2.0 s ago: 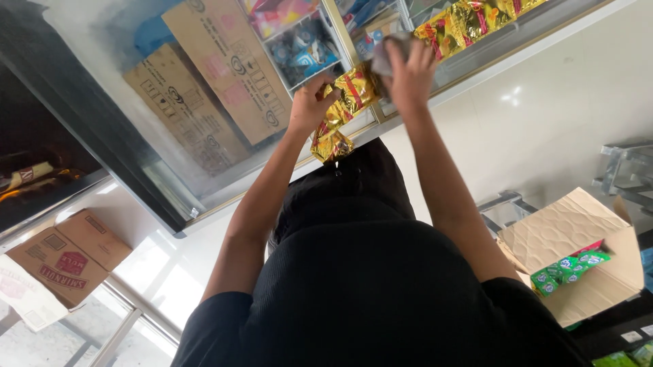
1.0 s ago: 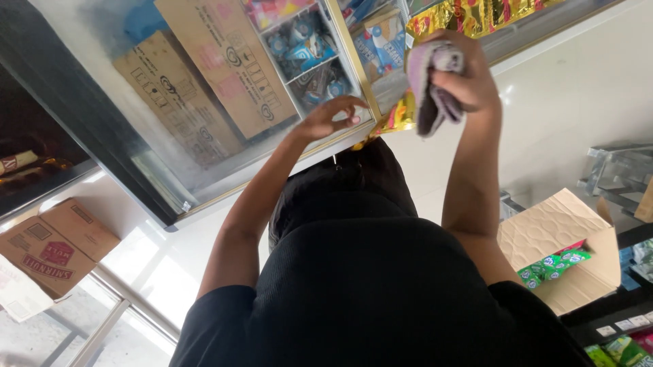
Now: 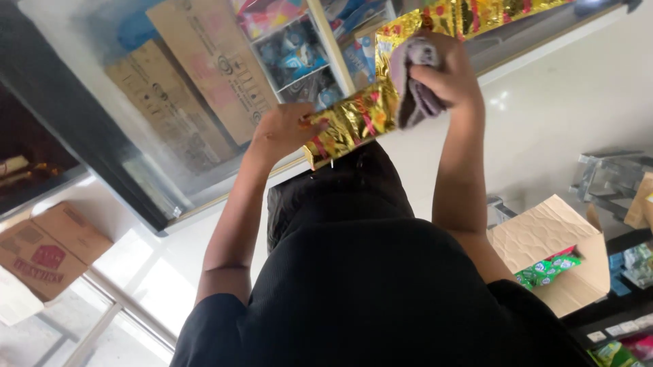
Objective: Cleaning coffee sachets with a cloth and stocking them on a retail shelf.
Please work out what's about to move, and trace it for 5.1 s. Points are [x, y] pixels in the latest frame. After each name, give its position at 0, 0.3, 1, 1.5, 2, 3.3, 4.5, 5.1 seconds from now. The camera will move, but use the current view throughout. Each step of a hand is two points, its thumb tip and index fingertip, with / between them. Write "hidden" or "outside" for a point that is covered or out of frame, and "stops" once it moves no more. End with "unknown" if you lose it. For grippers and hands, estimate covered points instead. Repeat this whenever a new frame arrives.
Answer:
long strip of gold sachets: [408, 26] [426, 31] [366, 60] [343, 69] [336, 66] [256, 120] [285, 95] [338, 60]
purple-grey cloth: [416, 80] [364, 61] [262, 116] [268, 110] [242, 124] [191, 167] [179, 170] [333, 117]
left hand: [331, 127]/[322, 119] [280, 121]/[270, 112] [231, 134]/[222, 134] [218, 134]/[212, 133] [226, 135]/[219, 136] [192, 193]/[173, 180] [174, 197]/[163, 184] [226, 180]/[194, 152]
right hand: [414, 71]/[409, 56] [358, 48]/[358, 23] [275, 120]/[257, 101] [273, 109]/[265, 95] [253, 122]/[240, 110] [206, 164]/[195, 158] [182, 160]/[189, 152] [320, 109]/[335, 88]

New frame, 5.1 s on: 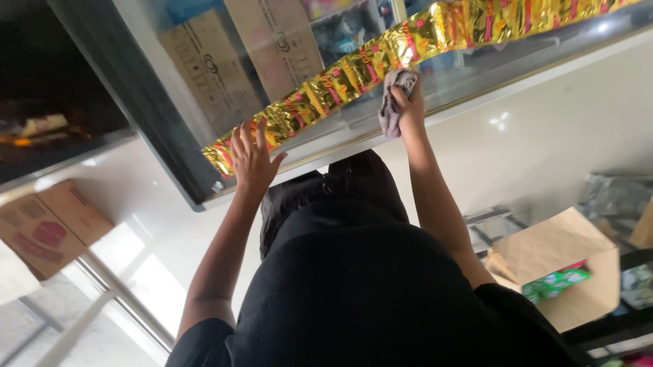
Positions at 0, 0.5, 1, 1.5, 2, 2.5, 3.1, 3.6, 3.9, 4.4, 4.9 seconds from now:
long strip of gold sachets: [418, 39] [413, 41] [386, 54] [364, 57] [362, 47] [385, 41] [461, 20] [458, 30] [470, 20] [452, 47] [480, 30]
purple-grey cloth: [396, 100] [366, 130] [329, 138] [300, 112] [306, 78] [318, 97] [462, 82] [488, 63] [512, 41] [557, 32] [542, 1]
left hand: [283, 154]/[257, 121] [288, 135]/[277, 122] [269, 114]/[266, 107] [236, 98]/[235, 96] [246, 122]/[227, 100] [290, 109]/[270, 82] [434, 46]/[448, 17] [451, 24]/[448, 20] [456, 20]/outside [524, 17]/[521, 12] outside
right hand: [384, 91]/[402, 71] [352, 117]/[342, 123] [322, 130]/[325, 95] [298, 108]/[295, 75] [308, 73]/[299, 44] [313, 84]/[304, 64] [479, 61]/[485, 51] [504, 46]/[527, 14] [528, 31]/outside [554, 34]/[591, 9] [526, 22]/outside

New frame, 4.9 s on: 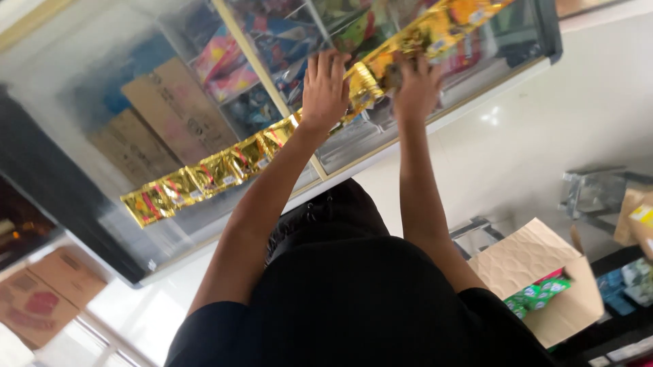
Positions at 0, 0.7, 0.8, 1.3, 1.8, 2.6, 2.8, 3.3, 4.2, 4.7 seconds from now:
long strip of gold sachets: [345, 104] [271, 139] [263, 142] [229, 163] [212, 174] [180, 188] [179, 190] [183, 183] [277, 122] [297, 120]
purple-grey cloth: [401, 67] [205, 191] [193, 194] [197, 185] [194, 187] [143, 202] [116, 224] [159, 189] [228, 151] [342, 98]
left hand: [343, 83]/[341, 57] [152, 207]/[112, 210] [155, 206]/[109, 209] [142, 218]/[116, 212] [128, 233]/[96, 221] [102, 239]/[68, 233] [100, 244]/[64, 236] [108, 241]/[79, 230] [219, 168]/[197, 153] [230, 164]/[224, 147]
right hand: [394, 85]/[398, 54] [211, 190]/[193, 172] [198, 194]/[180, 177] [209, 193]/[183, 179] [202, 193]/[179, 182] [144, 200]/[141, 191] [126, 216]/[114, 212] [166, 189]/[164, 180] [238, 155]/[224, 139] [329, 98]/[340, 79]

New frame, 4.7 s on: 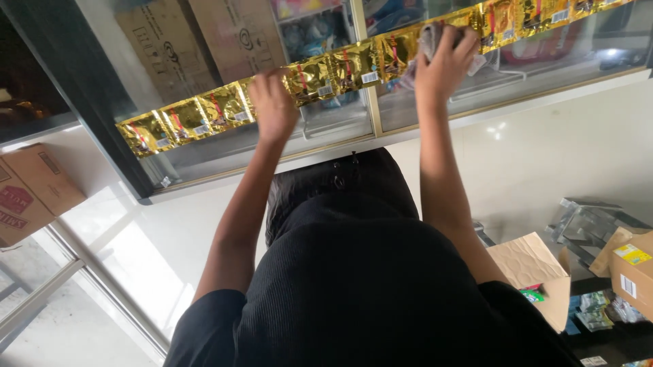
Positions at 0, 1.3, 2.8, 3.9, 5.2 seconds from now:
long strip of gold sachets: [377, 60] [392, 64] [497, 25] [470, 34] [297, 96]
purple-grey cloth: [431, 51] [484, 47] outside outside [290, 21]
left hand: [287, 91]/[288, 68] [368, 77]/[368, 58] [524, 27]/outside [517, 39]/outside [173, 148]/[142, 154]
right hand: [414, 47]/[438, 26] [469, 52]/[501, 28] outside [560, 11]/outside [261, 64]/[233, 42]

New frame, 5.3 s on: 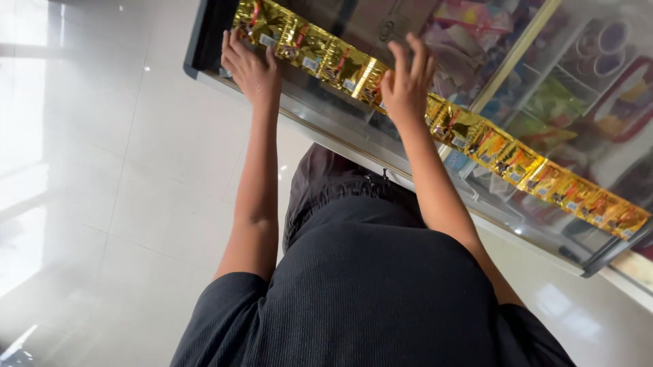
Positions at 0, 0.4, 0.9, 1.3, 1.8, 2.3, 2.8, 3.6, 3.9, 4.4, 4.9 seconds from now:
long strip of gold sachets: [437, 115] [424, 118] [423, 123] [416, 105] [410, 100] [402, 103] [389, 98] [391, 110] [396, 117] [401, 126] [425, 136]
left hand: [270, 50]/[238, 31] [269, 44]/[232, 21] [258, 39]/[241, 15] [268, 44]/[276, 29] [295, 40]/[291, 18] [321, 54]/[328, 44] [346, 75]/[358, 54] [359, 90]/[372, 85] [365, 95]/[377, 94] [388, 103]/[401, 103] [410, 112]/[421, 105]
right hand: [392, 70]/[395, 43] [337, 96]/[328, 78] [317, 75]/[314, 65] [291, 48]/[300, 38] [287, 72]/[297, 50] [311, 82]/[328, 74] [342, 106]/[357, 112] [349, 119]/[365, 129] [357, 129]/[363, 138] [377, 134]/[384, 133] [387, 131]/[404, 146]

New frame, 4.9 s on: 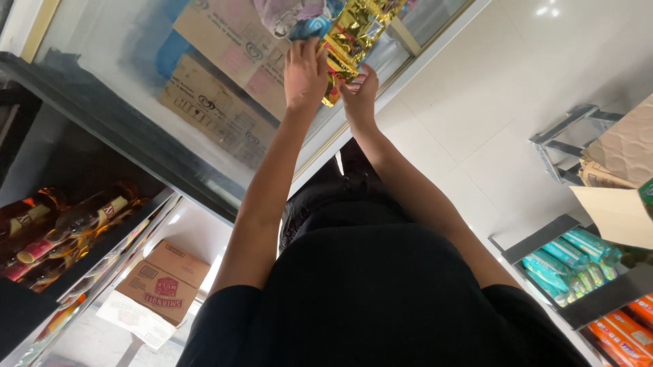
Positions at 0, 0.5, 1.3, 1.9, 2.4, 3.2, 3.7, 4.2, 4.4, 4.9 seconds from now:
long strip of gold sachets: [352, 43] [371, 32] [396, 8] outside outside outside outside outside outside outside
left hand: [322, 53]/[318, 39] [350, 71]/[348, 42] [372, 29]/outside [388, 1]/outside [409, 7]/outside outside outside outside outside outside
right hand: [339, 80]/[363, 62] [366, 77]/[375, 62] [388, 44]/[395, 30] [404, 17]/[420, 6] [426, 21]/outside outside outside outside outside outside

